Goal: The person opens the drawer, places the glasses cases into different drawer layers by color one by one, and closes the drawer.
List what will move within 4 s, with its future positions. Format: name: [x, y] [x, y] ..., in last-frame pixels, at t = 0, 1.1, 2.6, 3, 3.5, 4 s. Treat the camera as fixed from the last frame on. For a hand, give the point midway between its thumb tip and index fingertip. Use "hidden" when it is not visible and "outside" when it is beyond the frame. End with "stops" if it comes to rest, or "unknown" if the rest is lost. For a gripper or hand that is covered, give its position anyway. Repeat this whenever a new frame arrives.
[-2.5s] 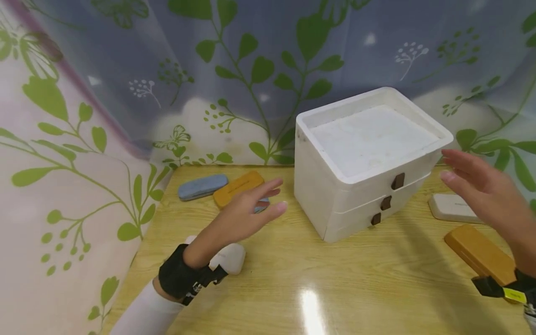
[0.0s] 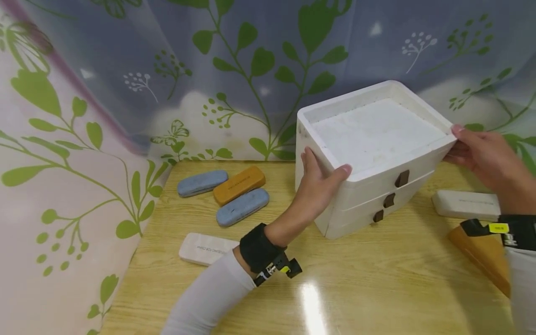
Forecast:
white plastic drawer cabinet: [370, 160] [365, 158] [355, 154] [353, 154] [350, 153] [347, 152]
white drawer with brown pull tab: [397, 180] [385, 179] [369, 176] [366, 175] [361, 174] [357, 174]
left hand: [322, 156] [311, 149] [297, 144] [295, 142] [293, 138] [291, 136]
right hand: [434, 133] [431, 136] [420, 138] [418, 139] [416, 139] [412, 139]

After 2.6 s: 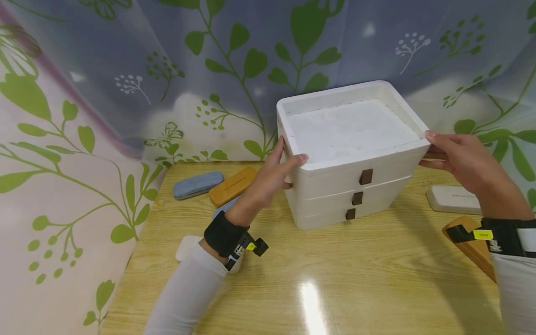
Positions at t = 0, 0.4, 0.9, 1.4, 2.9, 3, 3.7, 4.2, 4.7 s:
white plastic drawer cabinet: [350, 155] [348, 155] [345, 154] [342, 153] [336, 150] [336, 150] [333, 149] stops
white drawer with brown pull tab: [363, 177] [361, 176] [356, 175] [352, 175] [340, 171] [339, 171] [335, 169] stops
left hand: [291, 145] [289, 143] [287, 140] [285, 138] [279, 133] [279, 133] [276, 132] stops
right hand: [414, 139] [413, 139] [410, 140] [407, 140] [398, 141] [397, 140] [394, 141] stops

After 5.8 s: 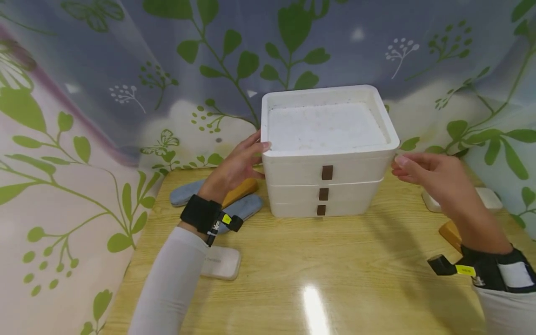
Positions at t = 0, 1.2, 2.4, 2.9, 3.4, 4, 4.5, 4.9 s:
white drawer with brown pull tab: [327, 171] [327, 171] [327, 172] [328, 172] [328, 174] [329, 177] [329, 179] [330, 182]
right hand: [389, 161] [336, 181] [327, 181] [325, 181] [326, 183] [327, 187] [328, 190] [328, 194]

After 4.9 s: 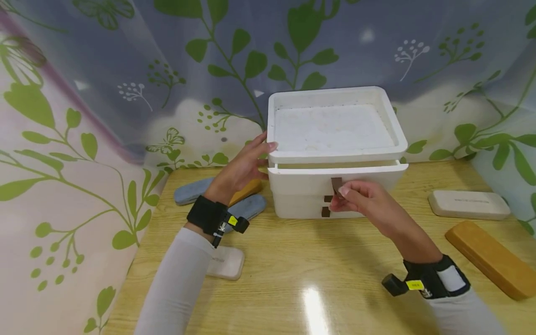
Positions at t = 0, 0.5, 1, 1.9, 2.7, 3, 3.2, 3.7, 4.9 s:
white drawer with brown pull tab: [336, 183] [336, 185] [337, 189] [339, 194] [340, 198] [340, 200] [341, 201] [341, 203] [344, 208]
right hand: [334, 195] [336, 200] [337, 206] [339, 220] [341, 228] [342, 231] [343, 233] [346, 237] [349, 248]

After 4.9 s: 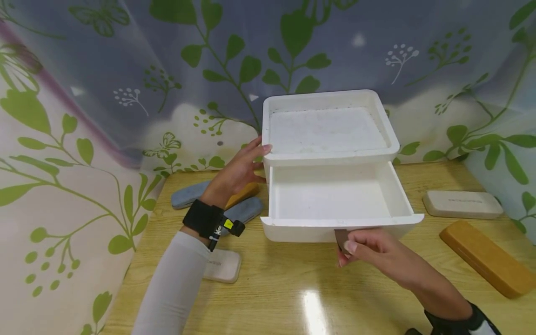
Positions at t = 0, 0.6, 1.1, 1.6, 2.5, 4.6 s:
right hand: [343, 249] [344, 250] [342, 248] [357, 244] [417, 221] [468, 251]

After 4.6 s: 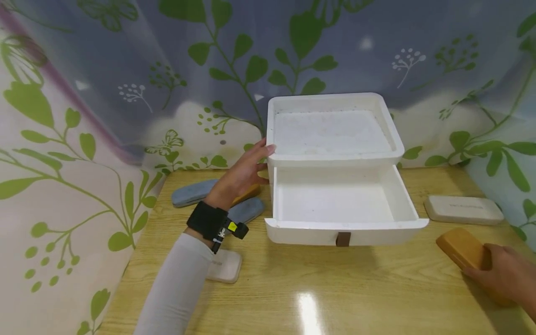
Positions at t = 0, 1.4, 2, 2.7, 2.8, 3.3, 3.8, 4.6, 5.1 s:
orange glasses case: [481, 265] [464, 186] [407, 177] [365, 180] [360, 180] [339, 189] [330, 190] [331, 184] [330, 183]
right hand: [469, 256] [455, 183] [403, 183] [358, 182] [352, 183] [330, 191] [321, 189] [322, 183] [335, 191]

